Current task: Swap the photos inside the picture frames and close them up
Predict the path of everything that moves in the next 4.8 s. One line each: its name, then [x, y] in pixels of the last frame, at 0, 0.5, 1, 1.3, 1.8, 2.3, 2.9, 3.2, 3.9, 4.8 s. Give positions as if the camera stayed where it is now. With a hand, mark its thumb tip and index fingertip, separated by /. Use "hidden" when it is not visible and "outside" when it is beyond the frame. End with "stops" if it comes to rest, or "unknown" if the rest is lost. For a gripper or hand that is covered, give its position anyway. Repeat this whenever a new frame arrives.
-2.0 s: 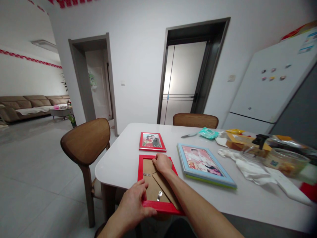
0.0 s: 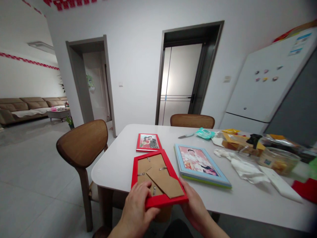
red frame with purple wedding photo: [157, 177] [162, 164] [199, 154] [200, 158] stops
red frame for red-dress couple photo: [149, 142] [149, 142] [149, 142] [149, 142] [153, 139] [148, 163] [143, 152] [136, 163] [145, 172] [147, 173]
brown backing board with stand: hidden hidden hidden hidden hidden hidden hidden [137, 163] [146, 172] [148, 174]
photo of couple in red dress and dark suit: [149, 141] [149, 141] [149, 141] [149, 141] [150, 141] [148, 164] hidden hidden hidden hidden
left hand: [156, 211]/[154, 201] [165, 178]/[150, 164] [188, 160]/[183, 153] [186, 167]/[186, 161] [156, 154]/[152, 146] [151, 190]/[147, 176] [143, 169]/[140, 156] [128, 171]/[122, 161] [133, 193]/[130, 179] [140, 191]/[138, 185]
right hand: [177, 178]/[168, 174] [179, 174]/[178, 164] [213, 155]/[212, 150] [215, 161]/[214, 156] [172, 174]/[165, 166] [164, 172]/[163, 163] [158, 170]/[157, 160] [147, 180]/[145, 170] [157, 188]/[153, 179] [155, 173]/[152, 169]

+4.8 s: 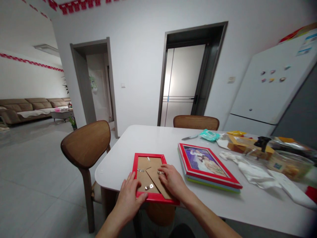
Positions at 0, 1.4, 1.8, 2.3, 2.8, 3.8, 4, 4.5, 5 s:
brown backing board with stand: [153, 176] [152, 177] [150, 178] [149, 178] [151, 179] [152, 172] [147, 167] [120, 171] [121, 173]
left hand: [145, 194]/[143, 187] [145, 204]/[142, 195] [146, 207]/[142, 196] [146, 207]/[142, 197] [146, 207]/[142, 197] [148, 192]/[143, 173] [137, 172]/[136, 163] [110, 172]/[110, 167] [114, 173]/[114, 166]
right hand: [160, 175]/[156, 172] [162, 168]/[162, 170] [150, 163]/[150, 163] [149, 162]/[147, 159] [140, 169]/[141, 170] [161, 181]/[158, 171] [156, 176]/[153, 167] [171, 179]/[170, 170] [175, 179]/[173, 165]

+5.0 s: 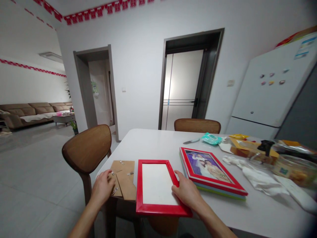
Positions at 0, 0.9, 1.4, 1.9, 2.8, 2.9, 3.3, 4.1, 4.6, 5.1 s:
photo of couple in red dress and dark suit: [158, 184] [138, 175] [141, 182] [141, 182] [158, 171] [163, 176] [167, 184] [164, 182] [161, 186] [162, 185]
left hand: [115, 179]/[115, 171] [131, 178]/[128, 166] [125, 193]/[123, 184] [136, 203]/[143, 186] [148, 180]/[149, 174] [150, 184]/[146, 174] [156, 204]/[154, 187] [162, 212]/[158, 194] [144, 211]/[143, 186] [112, 195]/[116, 187]
right hand: [177, 185]/[175, 170] [179, 182]/[179, 172] [182, 186]/[182, 180] [180, 188]/[178, 182] [170, 172]/[164, 167] [176, 173]/[169, 168] [177, 177]/[170, 170] [172, 175]/[172, 175] [165, 182]/[165, 174] [146, 191]/[145, 183]

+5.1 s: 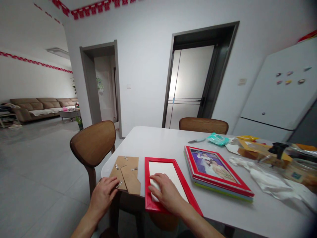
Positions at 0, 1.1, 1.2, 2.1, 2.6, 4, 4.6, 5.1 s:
red frame for red-dress couple photo: [166, 182] [163, 180] [162, 180] [160, 180] [161, 182] [159, 185] stops
brown backing board with stand: [125, 174] [167, 180] [166, 180] [162, 181] [163, 183] [157, 185] [158, 185] [159, 187]
left hand: [116, 187]/[120, 181] [163, 210]/[161, 198] [162, 211]/[160, 196] [158, 209]/[157, 192] [156, 210]/[155, 198] [154, 217]/[154, 197] [154, 217]/[153, 197] [159, 220]/[158, 202]
right hand: [150, 186]/[148, 178] [178, 199]/[173, 188] [177, 200]/[172, 189] [172, 190]/[166, 182] [171, 179]/[169, 181] [148, 182]/[146, 181] [155, 163]/[155, 165] [159, 162]/[158, 165]

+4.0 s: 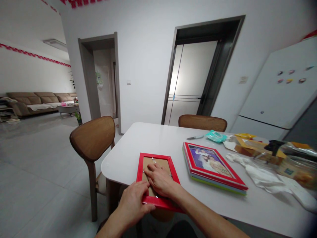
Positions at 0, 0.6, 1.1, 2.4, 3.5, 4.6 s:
red frame with purple wedding photo: [211, 163] [211, 163] [211, 163] [211, 163] [162, 147] [166, 137]
red frame for red-dress couple photo: [158, 178] [158, 179] [159, 180] [217, 155] [163, 135] [164, 134]
photo of couple in red dress and dark suit: hidden hidden hidden [217, 154] [163, 135] [165, 134]
light blue picture frame: [217, 186] [217, 186] [217, 186] [217, 186] [161, 150] [162, 151]
green picture frame: [217, 189] [217, 189] [217, 189] [217, 189] [161, 151] [162, 153]
left hand: [153, 208]/[153, 189] [153, 208]/[152, 189] [158, 211]/[157, 194] [211, 163]/[202, 159] [156, 143]/[153, 141] [157, 128]/[160, 135]
right hand: [147, 176]/[145, 175] [154, 158]/[154, 160] [158, 157]/[157, 160] [229, 157]/[227, 154] [172, 138]/[170, 137] [177, 130]/[170, 132]

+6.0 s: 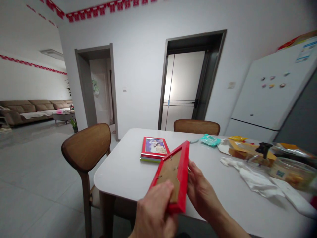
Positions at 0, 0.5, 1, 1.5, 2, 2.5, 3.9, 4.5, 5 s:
red frame for red-dress couple photo: [171, 176] [162, 194] [160, 190] [160, 190] [159, 190] [159, 190] [160, 191] [160, 190] [164, 192]
brown backing board with stand: [169, 175] [162, 194] [160, 189] [160, 190] [159, 190] [158, 190] [159, 190] [159, 189] [142, 178]
left hand: [172, 204]/[175, 183] [182, 227]/[187, 216] [178, 224]/[181, 206] [145, 190]/[142, 175] [144, 189]/[142, 175] [144, 189]/[143, 176] [145, 189]/[142, 175] [147, 188]/[143, 175] [131, 171]/[131, 176]
right hand: [187, 162]/[176, 155] [175, 182]/[169, 173] [176, 186]/[171, 176] [173, 185]/[168, 179] [172, 181]/[168, 180] [156, 170]/[155, 170] [162, 208]/[157, 206] [166, 194]/[161, 183] [164, 179]/[163, 171]

